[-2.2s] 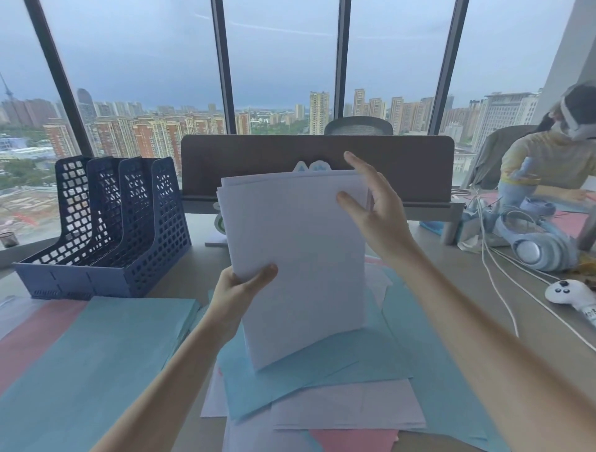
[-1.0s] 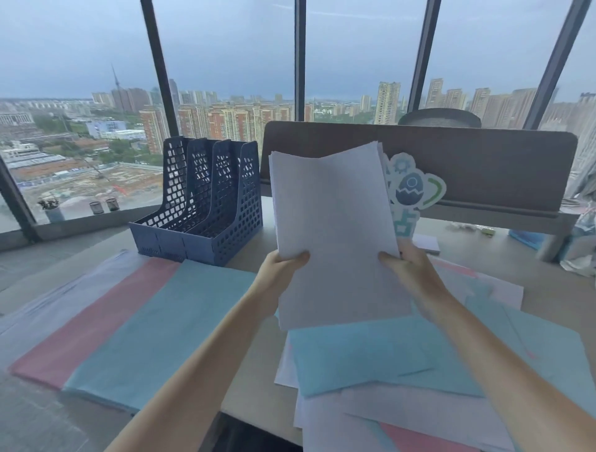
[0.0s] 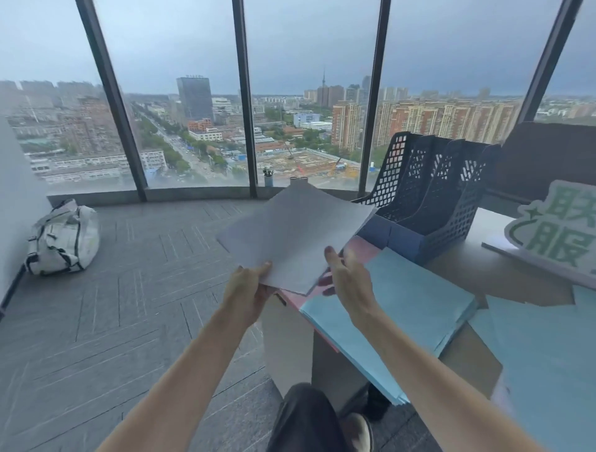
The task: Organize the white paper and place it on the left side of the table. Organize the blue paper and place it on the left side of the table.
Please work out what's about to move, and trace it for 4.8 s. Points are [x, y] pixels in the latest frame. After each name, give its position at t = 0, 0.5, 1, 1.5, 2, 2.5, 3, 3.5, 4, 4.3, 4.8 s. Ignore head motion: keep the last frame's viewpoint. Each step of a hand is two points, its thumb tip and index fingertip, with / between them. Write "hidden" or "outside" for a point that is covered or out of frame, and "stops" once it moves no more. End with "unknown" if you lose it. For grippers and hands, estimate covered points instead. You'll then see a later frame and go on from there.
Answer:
stack of white paper: [293, 233] [212, 259] [211, 276] [255, 280] [290, 265] [296, 264] [289, 251] [291, 250] [300, 251] stops
stack of pink paper: [359, 250] [359, 250] [326, 265] [351, 254] [347, 246] [336, 248] [327, 265] stops
thick stack of blue paper: [396, 312] [396, 312] [407, 311] [426, 316] [425, 308] [411, 299] [400, 311] stops
bunch of blue paper sheets: [549, 373] [549, 373] [549, 373] [549, 373] [549, 373] [549, 373] [549, 373] [549, 373] [549, 373] [549, 373] outside
left hand: [272, 266]/[274, 249] [185, 284]/[184, 261] [175, 296]/[176, 276] [211, 288]/[215, 274] [255, 259]/[259, 258] [278, 256]/[280, 256] [258, 278]/[263, 268] [253, 265]/[246, 258] [402, 274]/[406, 273] [539, 355]/[524, 335] outside
right hand: [330, 249]/[325, 261] [318, 316]/[315, 300] [341, 286]/[346, 288] [367, 264]/[370, 269] [366, 256]/[367, 261] [344, 270]/[344, 273] [303, 304]/[319, 298] [300, 304]/[320, 291] [476, 312]/[488, 308] outside outside

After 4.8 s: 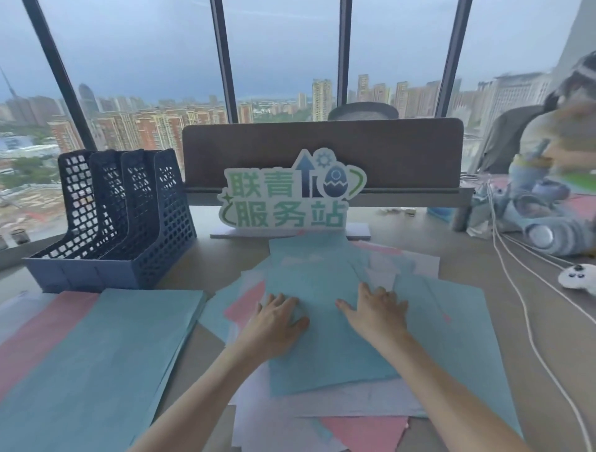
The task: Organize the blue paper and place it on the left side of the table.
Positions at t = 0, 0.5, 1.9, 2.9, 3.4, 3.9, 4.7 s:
bunch of blue paper sheets: [326, 328] [328, 331] [323, 323] [331, 326] [322, 327] [330, 306] [349, 324]
left hand: [308, 317]/[297, 306] [298, 303]/[292, 290] [286, 305]/[294, 294] [292, 308]/[300, 298] [293, 291]/[295, 279] [264, 265]/[281, 275] [308, 306]/[315, 293]
right hand: [340, 301]/[365, 292] [352, 303]/[360, 297] [415, 304]/[427, 298] [424, 297]/[435, 306] [399, 200]/[387, 217] [380, 260]/[381, 266] [436, 304]/[449, 295]

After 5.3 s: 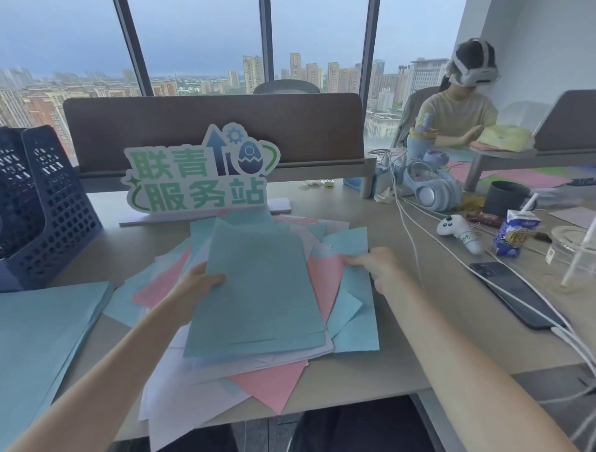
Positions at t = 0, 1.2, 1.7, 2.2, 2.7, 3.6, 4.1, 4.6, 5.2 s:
bunch of blue paper sheets: [256, 291] [261, 281] [238, 291] [243, 289] [247, 290] [246, 287] [242, 292] [238, 298] [226, 273]
left hand: [226, 280]/[231, 270] [191, 243]/[199, 254] [207, 288]/[211, 273] [212, 287]/[215, 275] [219, 287]/[222, 275] [223, 283]/[219, 269] unknown
right hand: [340, 265]/[346, 258] [290, 237]/[292, 234] [334, 251]/[344, 260] [343, 293]/[340, 282] [342, 307]/[332, 279] [325, 225]/[333, 216] [295, 146]/[298, 137] [251, 89]/[253, 80] [285, 266]/[297, 260]

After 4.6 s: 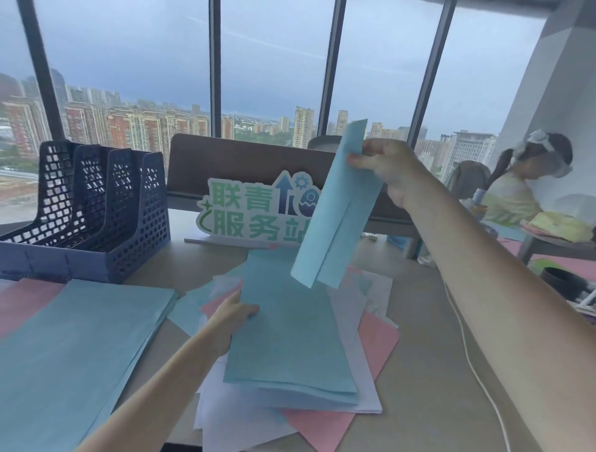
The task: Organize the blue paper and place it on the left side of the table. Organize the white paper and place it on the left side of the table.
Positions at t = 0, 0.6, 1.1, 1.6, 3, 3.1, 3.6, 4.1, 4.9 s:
bunch of blue paper sheets: [287, 331] [280, 304] [281, 321] [290, 296] [287, 256] [270, 255] [101, 330] [50, 364] [64, 356]
left hand: [260, 309]/[260, 294] [250, 292]/[248, 298] [248, 310]/[243, 301] [261, 290]/[260, 264] [258, 260]/[261, 264] [238, 248]/[245, 251] [57, 304]/[56, 301] outside [162, 297]/[165, 296]
right hand: [345, 157]/[348, 150] [334, 309]/[344, 306] [334, 327]/[335, 329] [321, 287]/[319, 285] [331, 267]/[325, 257] [320, 258]/[313, 241] [173, 318]/[171, 293] [115, 352]/[118, 344] [241, 303]/[245, 302]

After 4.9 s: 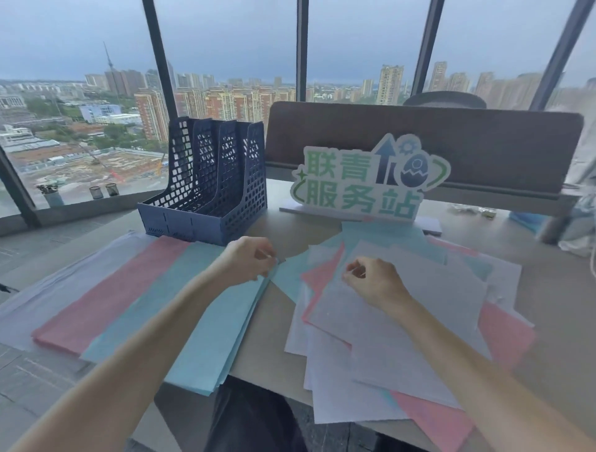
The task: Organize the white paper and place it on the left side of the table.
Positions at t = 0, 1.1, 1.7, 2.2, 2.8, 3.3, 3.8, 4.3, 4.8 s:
bunch of white paper sheets: [414, 317] [427, 321] [430, 323] [417, 312] [403, 302] [420, 279] [433, 226] [370, 240] [345, 268]
left hand: [272, 262]/[274, 261] [371, 285]/[361, 268] [381, 284]/[372, 281] [372, 287]/[365, 281] [361, 274]/[362, 272] [386, 274]/[390, 245] [380, 237]/[379, 232] [331, 253]/[337, 251] [309, 273]/[311, 272]
right hand: [344, 275]/[347, 275] [436, 301]/[463, 302] [432, 305]/[454, 303] [477, 296]/[483, 305] [451, 312]/[459, 314] [445, 286]/[453, 293] [457, 247]/[464, 232] [427, 281]/[450, 278] [427, 326]/[458, 304]

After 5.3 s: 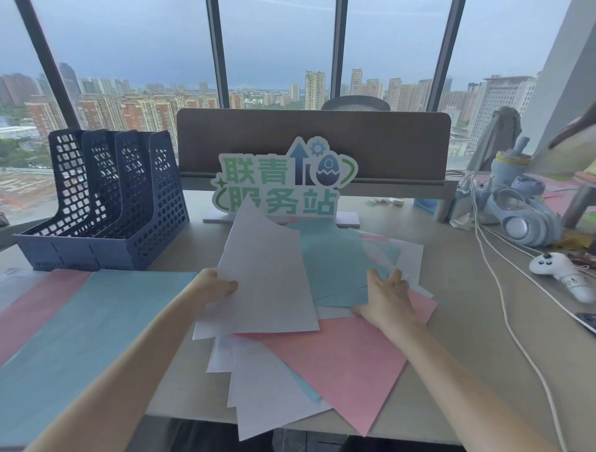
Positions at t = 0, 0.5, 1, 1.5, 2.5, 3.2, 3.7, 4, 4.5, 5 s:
bunch of white paper sheets: [261, 278] [261, 279] [266, 288] [268, 275] [275, 274] [292, 219] [290, 231] [283, 231] [234, 247] [86, 252]
left hand: [236, 287]/[233, 286] [236, 290]/[237, 287] [240, 284]/[246, 281] [223, 255]/[247, 270] [253, 276]/[254, 271] [263, 253]/[266, 241] [264, 261]/[268, 261] [269, 269]/[269, 268] [204, 270]/[211, 261] [20, 316]/[29, 297]
right hand: [354, 308]/[371, 285] [358, 278]/[372, 252] [322, 161]/[317, 166] [336, 242]/[341, 236] [323, 295]/[321, 285] [323, 249]/[338, 225] [337, 248]/[336, 247] [327, 262]/[329, 264] [279, 248]/[273, 247] [149, 258]/[140, 252]

